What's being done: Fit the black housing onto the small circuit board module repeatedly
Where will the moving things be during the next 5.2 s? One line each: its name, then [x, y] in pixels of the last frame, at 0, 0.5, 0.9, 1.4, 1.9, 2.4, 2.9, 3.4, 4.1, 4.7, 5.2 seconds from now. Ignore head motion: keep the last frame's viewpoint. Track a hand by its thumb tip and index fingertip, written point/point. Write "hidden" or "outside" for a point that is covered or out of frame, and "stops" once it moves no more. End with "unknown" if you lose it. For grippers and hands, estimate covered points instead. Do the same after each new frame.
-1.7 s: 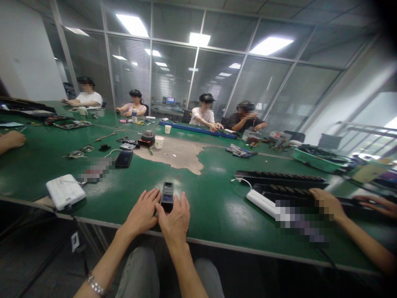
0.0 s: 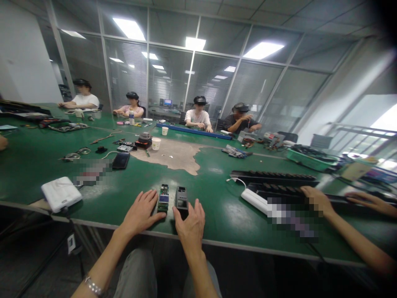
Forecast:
black plastic housing: [182, 201] [182, 200] [176, 191] [166, 189] [165, 191] [164, 197] [164, 197] [165, 187] [182, 196] [182, 200] [182, 200]
right hand: [176, 208]/[189, 203] [177, 208]/[188, 203] [172, 198]/[181, 194] [161, 195]/[171, 191] [160, 198]/[170, 194] [158, 204]/[176, 194] [159, 204]/[169, 198] [160, 195]/[171, 188] [178, 203]/[187, 198] [177, 208]/[189, 203] [178, 207]/[188, 202]

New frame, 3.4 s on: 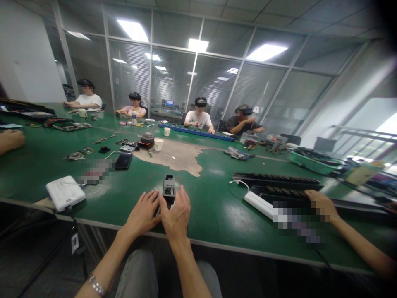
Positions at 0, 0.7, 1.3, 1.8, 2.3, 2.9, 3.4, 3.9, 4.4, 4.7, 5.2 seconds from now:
black plastic housing: [169, 189] [185, 198] [185, 202] [185, 201] [172, 189] [168, 193] [168, 194] [167, 198] [167, 192] [178, 185] [183, 199]
right hand: [164, 197]/[174, 189] [181, 205]/[191, 200] [180, 210]/[192, 205] [181, 209]/[191, 204] [168, 197]/[177, 193] [163, 199]/[173, 195] [162, 201]/[173, 196] [160, 203]/[175, 195] [162, 198]/[173, 191] [171, 192]/[184, 185] [177, 203]/[188, 198]

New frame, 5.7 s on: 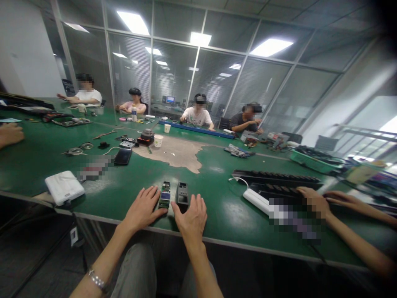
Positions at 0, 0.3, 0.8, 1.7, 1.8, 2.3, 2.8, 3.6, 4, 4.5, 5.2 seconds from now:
black plastic housing: [182, 196] [182, 193] [169, 186] [165, 194] [165, 193] [166, 188] [177, 187] [184, 197] [184, 196] [169, 187] [164, 193]
left hand: [166, 211]/[164, 191] [166, 211]/[163, 192] [162, 209]/[162, 193] [155, 208]/[160, 192] [155, 208]/[161, 192] [156, 210]/[162, 194] [165, 211]/[163, 192] [166, 211]/[162, 190] [166, 210]/[164, 192] [163, 209]/[163, 193] [156, 208]/[159, 190]
right hand: [176, 203]/[194, 196] [177, 198]/[186, 195] [164, 193]/[174, 190] [159, 200]/[172, 195] [160, 200]/[173, 194] [160, 195]/[171, 189] [171, 193]/[182, 187] [178, 204]/[197, 196] [179, 199]/[189, 196] [164, 194]/[174, 188] [158, 198]/[171, 194]

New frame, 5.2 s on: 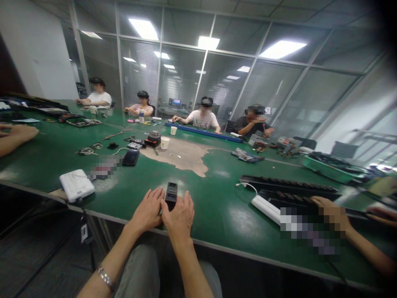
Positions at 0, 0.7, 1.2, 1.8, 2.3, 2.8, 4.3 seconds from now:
black plastic housing: [171, 195] [172, 196] [174, 192] [193, 191] [191, 198] [190, 191] [173, 196]
left hand: [162, 210]/[166, 192] [162, 212]/[169, 192] [165, 212]/[169, 195] [173, 213]/[170, 193] [173, 212]/[171, 194] [172, 212]/[171, 194] [162, 210]/[168, 193]
right hand: [165, 201]/[178, 197] [165, 202]/[179, 195] [169, 197]/[179, 190] [187, 197]/[198, 191] [186, 204]/[199, 200] [185, 197]/[193, 196] [167, 204]/[180, 197]

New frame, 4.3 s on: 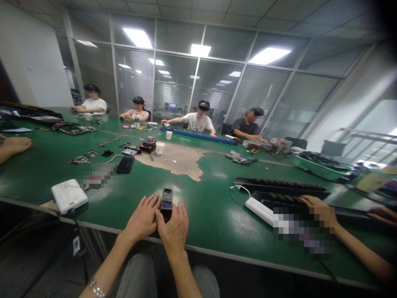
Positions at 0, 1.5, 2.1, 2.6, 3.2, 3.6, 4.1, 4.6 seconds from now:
black plastic housing: [167, 203] [185, 198] [185, 204] [185, 203] [169, 195] [168, 195] [166, 202] [167, 202]
left hand: [156, 217]/[162, 200] [166, 221]/[164, 200] [167, 220]/[164, 200] [166, 218]/[165, 200] [163, 217]/[164, 201] [161, 218]/[163, 202] [155, 219]/[161, 199] [156, 217]/[162, 200]
right hand: [160, 211]/[173, 203] [179, 204]/[189, 201] [179, 212]/[196, 206] [181, 210]/[191, 208] [165, 201]/[175, 198] [164, 201]/[174, 200] [160, 209]/[177, 202] [161, 209]/[172, 204]

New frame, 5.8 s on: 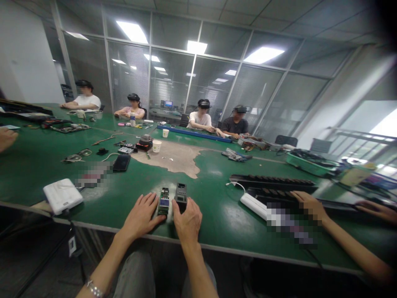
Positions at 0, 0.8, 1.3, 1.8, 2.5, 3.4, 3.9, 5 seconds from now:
black plastic housing: [181, 196] [183, 201] [181, 199] [169, 194] [165, 200] [166, 199] [171, 192] [182, 202]
left hand: [164, 217]/[162, 198] [164, 217]/[162, 198] [164, 216]/[162, 198] [160, 214]/[162, 199] [153, 216]/[159, 197] [156, 214]/[163, 198] [162, 216]/[163, 198] [164, 216]/[162, 198]
right hand: [176, 201]/[187, 198] [177, 209]/[194, 202] [178, 203]/[186, 201] [165, 199]/[174, 199] [158, 208]/[174, 201] [162, 203]/[169, 202] [167, 196]/[176, 193] [178, 210]/[195, 203]

